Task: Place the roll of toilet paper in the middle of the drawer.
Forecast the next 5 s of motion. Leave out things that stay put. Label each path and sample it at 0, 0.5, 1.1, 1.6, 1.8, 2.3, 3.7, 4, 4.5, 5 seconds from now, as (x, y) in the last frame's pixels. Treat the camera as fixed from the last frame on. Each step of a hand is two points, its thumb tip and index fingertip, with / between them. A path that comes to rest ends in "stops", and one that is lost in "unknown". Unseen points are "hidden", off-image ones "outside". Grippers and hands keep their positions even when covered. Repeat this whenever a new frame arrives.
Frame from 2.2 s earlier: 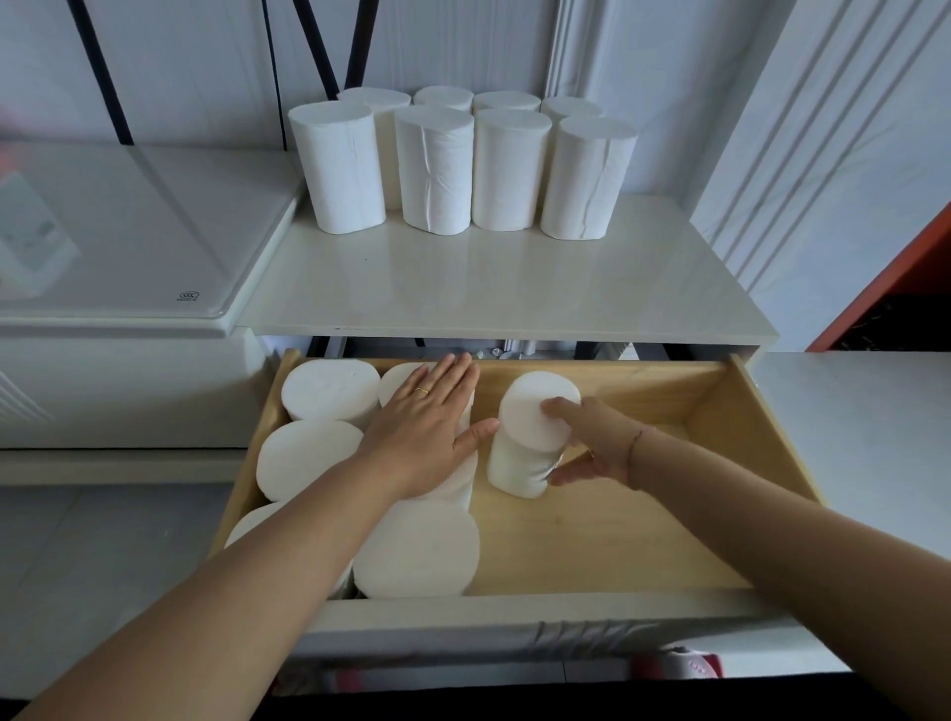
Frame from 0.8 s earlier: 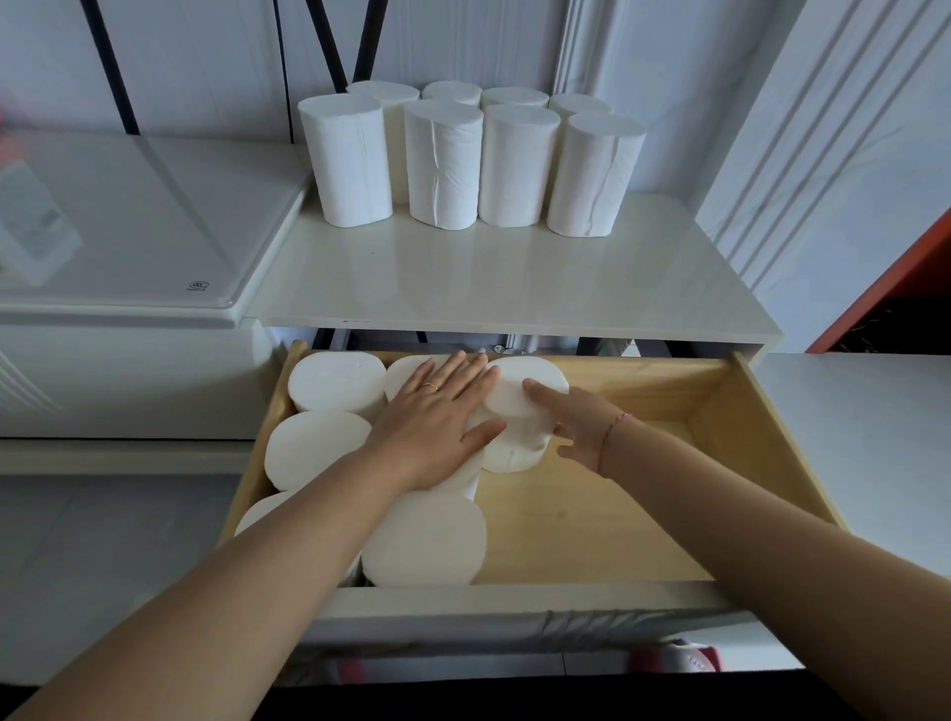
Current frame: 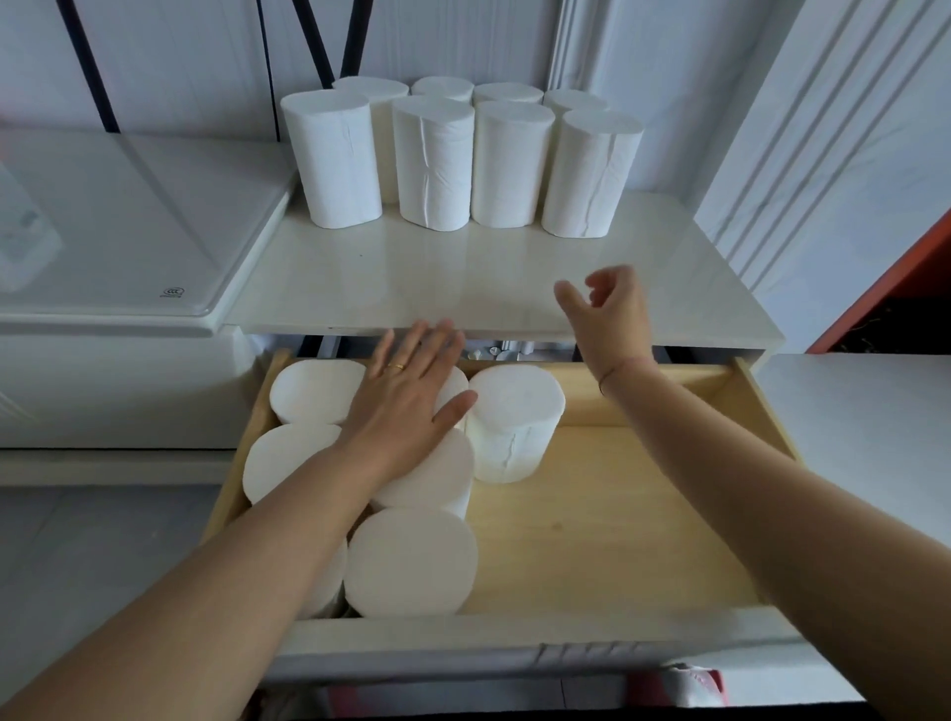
white toilet paper roll: (434, 164) (434, 164) (403, 163) (401, 165) (398, 176) (511, 274) (595, 437) (593, 438) (551, 489) (519, 486)
left hand: (472, 388)/(460, 323) (432, 365)/(402, 302) (433, 366)/(404, 305) (432, 367)/(403, 305) (431, 366)/(402, 305) (450, 386)/(427, 319) (493, 429)/(491, 364) (492, 431)/(491, 366) (493, 431)/(490, 365) (499, 437)/(493, 366)
right hand: (559, 281)/(586, 281) (414, 198)/(479, 165) (385, 177)/(447, 161) (376, 186)/(434, 139) (372, 197)/(424, 157) (488, 317)/(524, 244) (592, 480)/(603, 387) (586, 396)/(592, 380) (565, 447)/(564, 466) (535, 446)/(537, 475)

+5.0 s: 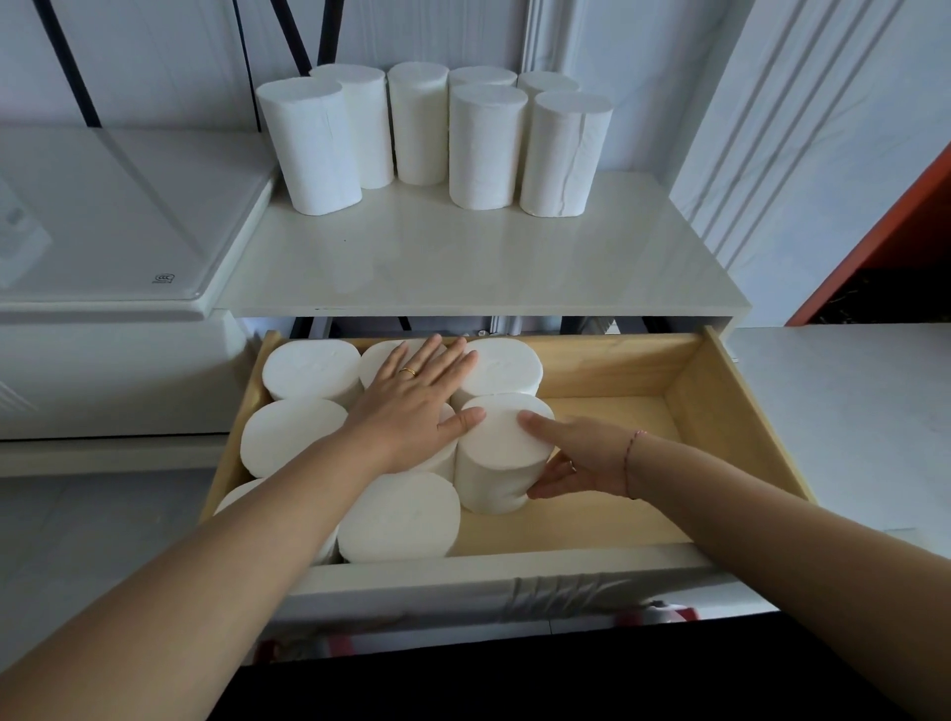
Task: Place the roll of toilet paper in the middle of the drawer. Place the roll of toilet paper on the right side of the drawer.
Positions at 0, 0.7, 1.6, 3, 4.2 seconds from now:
white toilet paper roll: (312, 146) (312, 146) (312, 146) (531, 266) (588, 398)
left hand: (480, 404)/(474, 339) (480, 398)/(475, 338) (345, 289)/(315, 258) (458, 348)/(443, 298) (498, 400)/(495, 339)
right hand: (516, 413)/(520, 442) (498, 391)/(522, 375) (289, 175)/(364, 132) (500, 307)/(548, 243) (600, 417)/(581, 361)

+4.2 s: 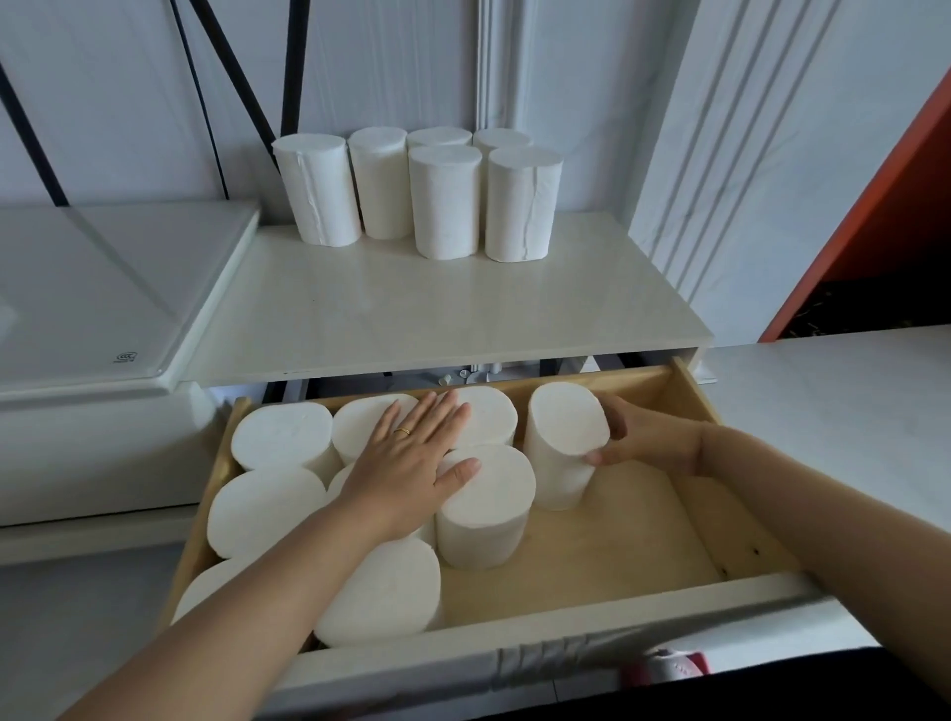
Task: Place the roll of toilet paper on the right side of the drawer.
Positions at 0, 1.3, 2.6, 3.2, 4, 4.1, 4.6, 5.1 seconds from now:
white toilet paper roll: (563, 442) (511, 568) (498, 569) stops
white toilet paper roll: (522, 204) (522, 204) (522, 204) (522, 206) (593, 383) (587, 409) (582, 440) (595, 442)
left hand: (470, 455)/(464, 391) (485, 487)/(482, 411) (484, 368)/(460, 327) (482, 371)/(459, 330) (501, 436)/(486, 372) (500, 439)/(487, 380) stops
right hand: (575, 461)/(553, 404) (520, 547)/(530, 577) (493, 218)/(566, 189) (493, 208)/(553, 180) (577, 420)/(603, 329) (572, 445)/(599, 355) (575, 475)/(596, 390) (611, 402)/(611, 401)

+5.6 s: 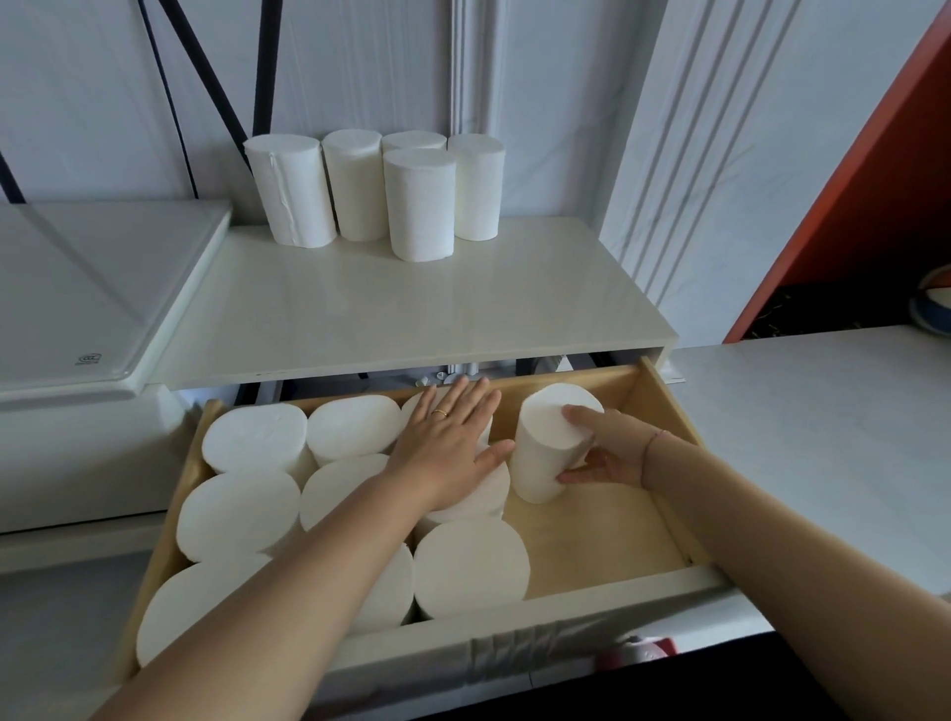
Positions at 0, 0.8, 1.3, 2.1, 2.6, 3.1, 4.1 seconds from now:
white toilet paper roll: (553, 442) (532, 427) (528, 428) (527, 413) stops
white toilet paper roll: (421, 205) (421, 205) (421, 205) (421, 205) (417, 198) (467, 253) (613, 406)
left hand: (509, 435)/(496, 378) (512, 441)/(507, 383) (508, 432)/(502, 377) (451, 372)/(429, 333) (451, 370)/(429, 330) (450, 371)/(428, 332) (519, 438)/(509, 384)
right hand: (557, 413)/(566, 421) (525, 401)/(540, 399) (530, 390)/(562, 385) (393, 242)/(467, 206) (390, 214)/(455, 192) (443, 275)/(497, 242) (600, 443)/(615, 358)

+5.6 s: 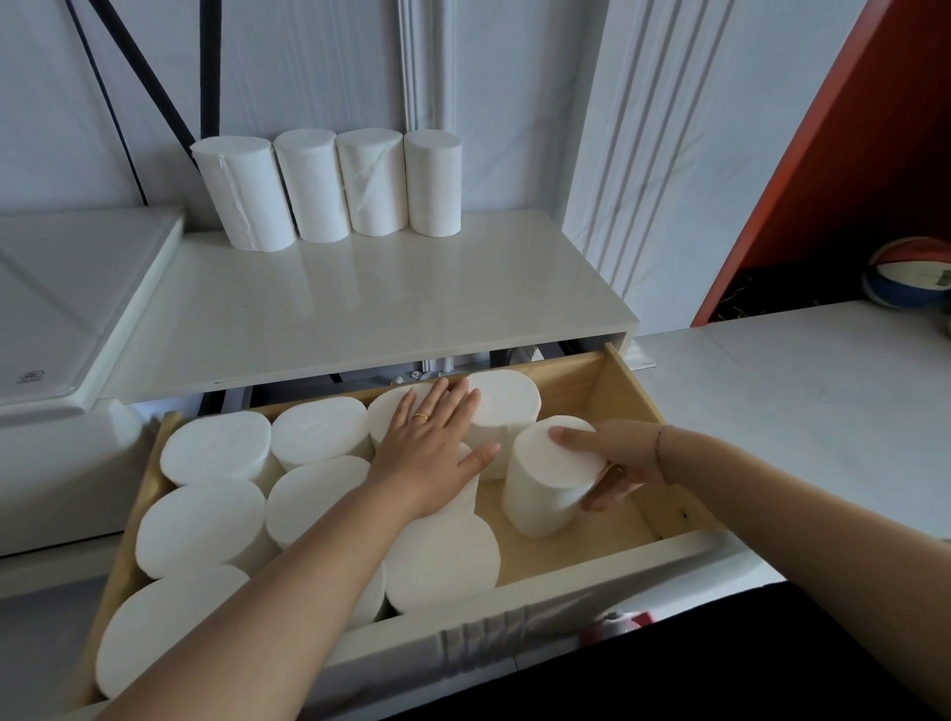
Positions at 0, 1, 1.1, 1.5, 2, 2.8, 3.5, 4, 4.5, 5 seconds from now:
white toilet paper roll: (550, 474) (518, 477) stops
white toilet paper roll: (434, 183) (434, 183) (434, 183) (434, 183) (434, 183) (435, 178) (456, 236) (582, 316) (575, 377) (576, 384)
left hand: (492, 437)/(475, 379) (493, 436)/(476, 378) (492, 436)/(475, 378) (485, 422)/(467, 368) (446, 363)/(422, 328) (446, 357)/(424, 329) (444, 362)/(422, 332) (485, 414)/(465, 356) (497, 428)/(484, 376) (497, 429)/(483, 377)
right hand: (547, 428)/(563, 452) (502, 408)/(531, 386) (495, 411)/(522, 383) (497, 381)/(528, 356) (441, 255)/(487, 226) (411, 200)/(451, 188) (436, 268)/(474, 241) (552, 360)/(598, 311) (555, 421)/(590, 352) (614, 336)/(575, 345)

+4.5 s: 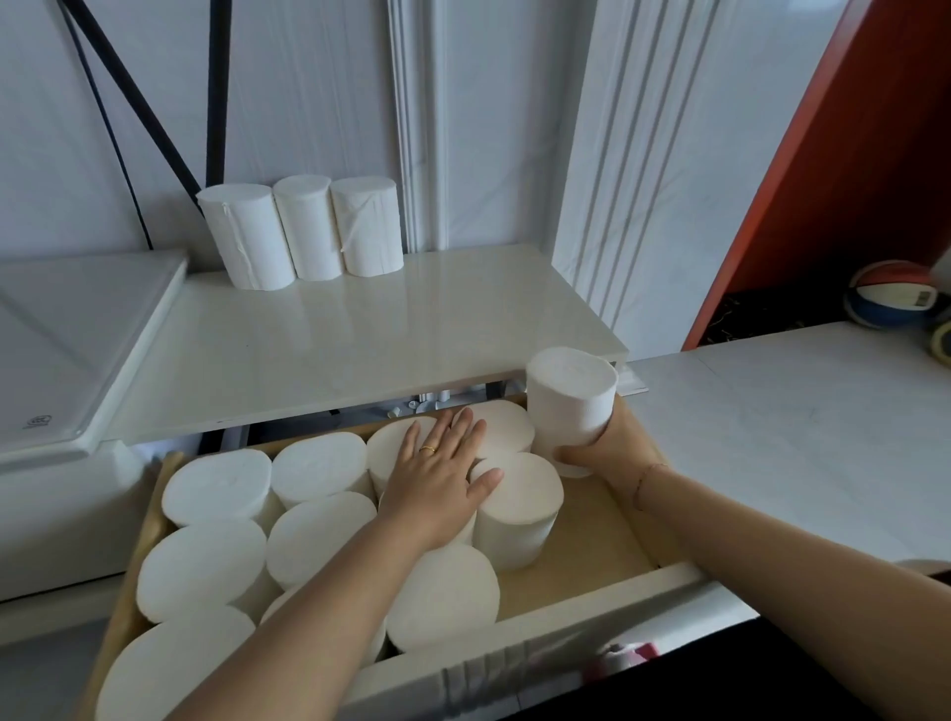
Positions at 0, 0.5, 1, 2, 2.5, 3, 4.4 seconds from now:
white toilet paper roll: (568, 409) (569, 415) (571, 449) (594, 507) (577, 560) (542, 566) hidden
left hand: (493, 461)/(480, 409) (494, 461)/(479, 410) (493, 460)/(478, 410) (494, 461)/(479, 410) (492, 461)/(480, 410) (491, 461)/(479, 411) (343, 380)/(316, 370)
right hand: (550, 451)/(582, 382) (604, 368)/(567, 376) (561, 428)/(552, 407) (578, 466)/(572, 459) (570, 534)/(581, 551) (531, 542)/(549, 562) (343, 254)/(397, 222)

